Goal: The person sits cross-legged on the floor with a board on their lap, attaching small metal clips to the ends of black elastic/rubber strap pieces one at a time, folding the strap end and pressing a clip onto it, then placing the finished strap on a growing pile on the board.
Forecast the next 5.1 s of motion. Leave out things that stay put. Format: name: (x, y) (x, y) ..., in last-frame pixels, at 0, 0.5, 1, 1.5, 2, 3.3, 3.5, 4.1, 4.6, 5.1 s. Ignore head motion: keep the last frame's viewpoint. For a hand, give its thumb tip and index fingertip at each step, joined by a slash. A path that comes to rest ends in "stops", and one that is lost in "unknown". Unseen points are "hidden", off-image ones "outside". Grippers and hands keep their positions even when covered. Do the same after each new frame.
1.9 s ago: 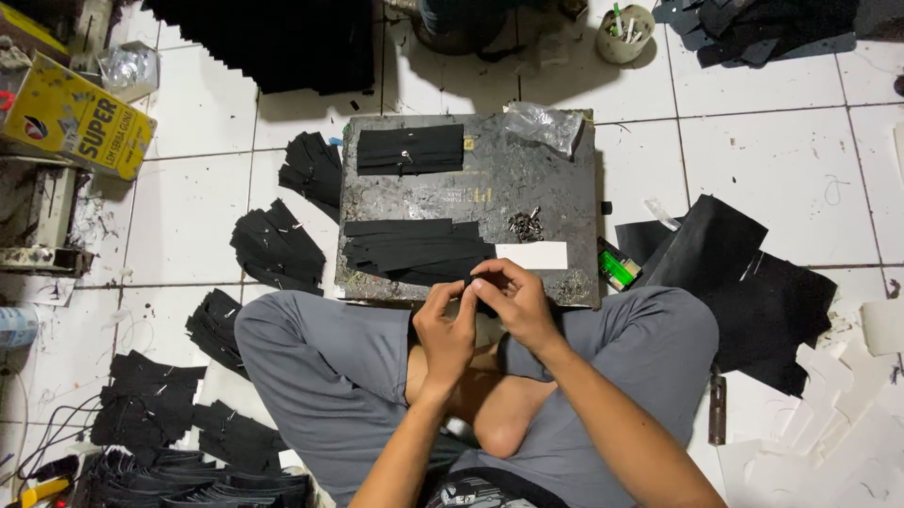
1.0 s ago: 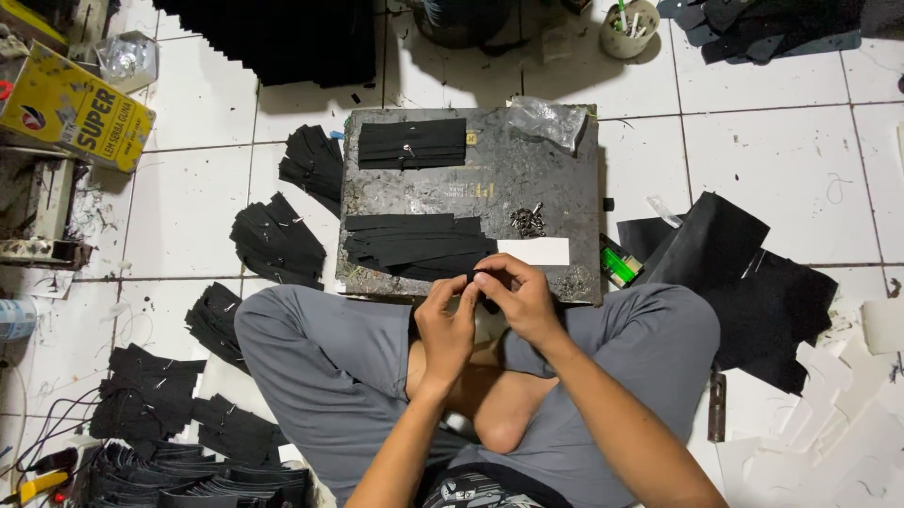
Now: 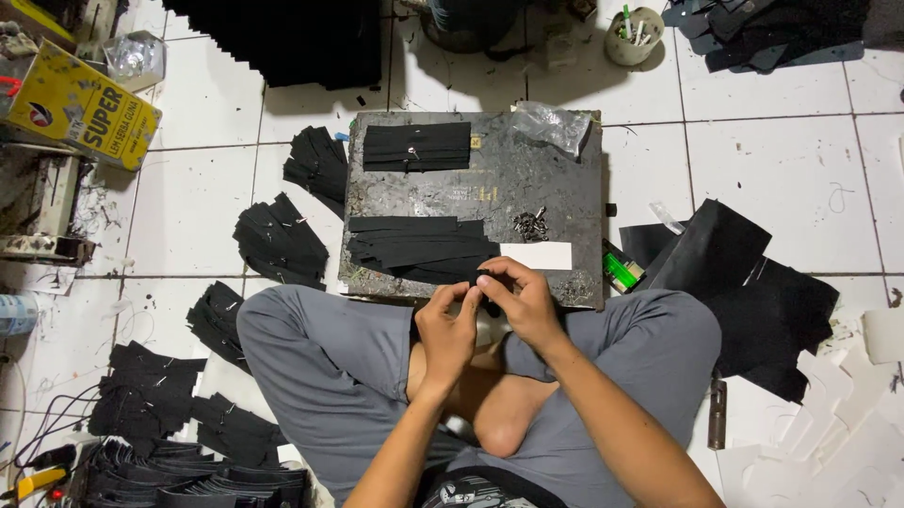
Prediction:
black zipper strip: (482, 296) (481, 291) (473, 293) (463, 287) (465, 289) (454, 287) (454, 285) (435, 239) (414, 154) (417, 155)
left hand: (476, 287)/(478, 289) (465, 280)/(468, 269) (446, 280)/(449, 278) (427, 279)/(429, 280) (458, 283)/(456, 286) (436, 281)/(438, 292) (424, 274)/(429, 284) (385, 236)/(382, 239) (361, 164)/(347, 152) (374, 174)/(362, 167)
right hand: (481, 279)/(480, 283) (483, 287)/(483, 284) (482, 293)/(471, 290) (480, 289)/(473, 291) (485, 287)/(476, 289) (479, 295)/(478, 300) (480, 288)/(474, 293) (492, 234)/(491, 217) (471, 149)/(472, 133) (478, 155)/(470, 142)

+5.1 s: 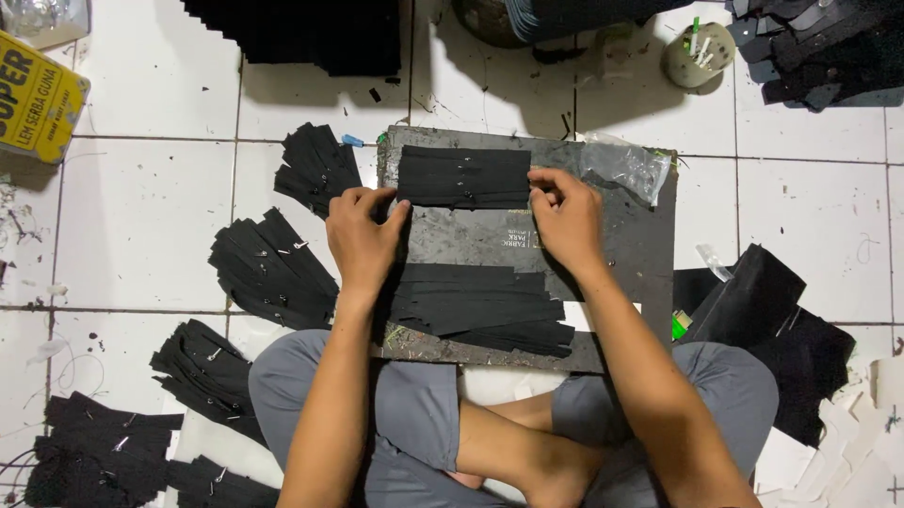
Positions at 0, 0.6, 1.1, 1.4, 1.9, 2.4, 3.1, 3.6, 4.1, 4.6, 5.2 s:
black zipper strip: hidden hidden hidden hidden hidden hidden hidden hidden (513, 337) (574, 351) (587, 371)
left hand: (406, 204)/(393, 195) (387, 194)/(384, 188) (376, 220)/(377, 206) (382, 283)/(387, 271) (477, 377)/(477, 359) (585, 341)/(587, 325) (567, 362)/(567, 356) (508, 331)/(514, 321) (518, 318)/(517, 309) (563, 370)/(564, 361) (571, 360)/(573, 360)
right hand: (538, 197)/(531, 181) (546, 209)/(541, 197) (612, 289)/(615, 263) (603, 286)/(599, 279) (606, 304)/(602, 295) (600, 334)/(597, 328) (572, 351)/(565, 341) (614, 287)/(618, 274) (602, 300)/(601, 291) (587, 338)/(586, 339) (594, 364)/(591, 355)

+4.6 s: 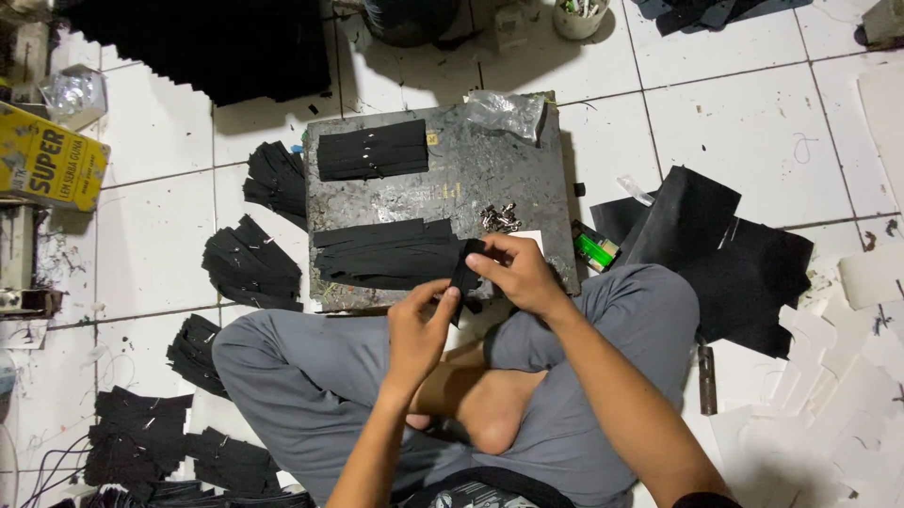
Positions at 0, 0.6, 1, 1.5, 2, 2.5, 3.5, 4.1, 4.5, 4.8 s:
black zipper strip: (463, 277) (470, 289) (466, 290) (455, 295) (447, 312) (443, 310) (452, 297) (457, 294) stops
small metal zipper slider: hidden hidden hidden hidden hidden (505, 214) (503, 234) (463, 266) (456, 273) (460, 273)
left hand: (453, 293)/(455, 286) (456, 282)/(459, 282) (445, 275)/(450, 275) (445, 285)/(445, 281) (448, 296)/(446, 290) (441, 296)/(441, 290) (446, 285)/(445, 278) stops
right hand: (474, 264)/(477, 266) (470, 280)/(469, 273) (465, 276)/(464, 276) (482, 251)/(476, 247) (510, 238)/(504, 225) (516, 224)/(503, 213) (511, 238)/(508, 230) (466, 271)/(464, 262) stops

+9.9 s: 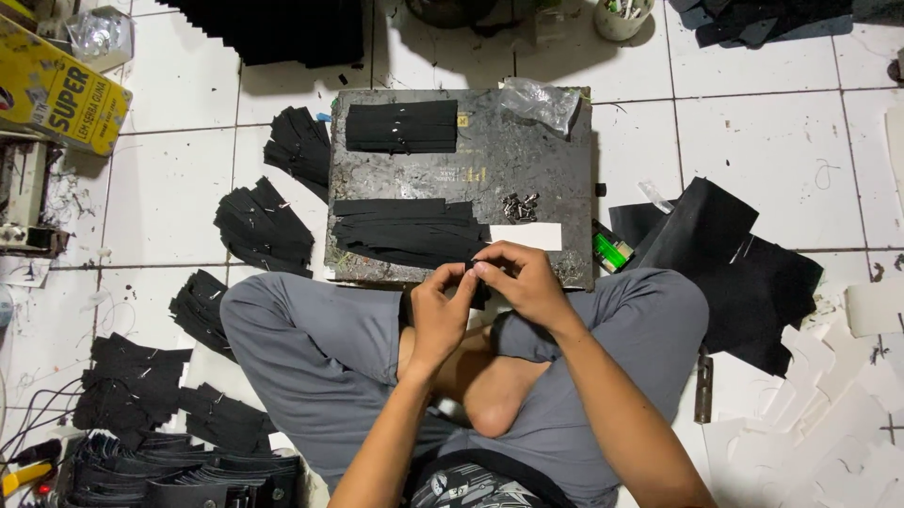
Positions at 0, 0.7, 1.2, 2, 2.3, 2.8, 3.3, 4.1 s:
black zipper strip: (477, 286) (477, 288) (478, 282) (480, 284) (481, 288) (479, 289) (471, 278) (460, 268)
left hand: (473, 276)/(476, 274) (473, 278)/(477, 278) (469, 274)/(473, 273) (479, 276)/(479, 275) (476, 274)/(478, 274) (471, 278)/(473, 271) (457, 265)/(461, 266) (442, 259)/(445, 257)

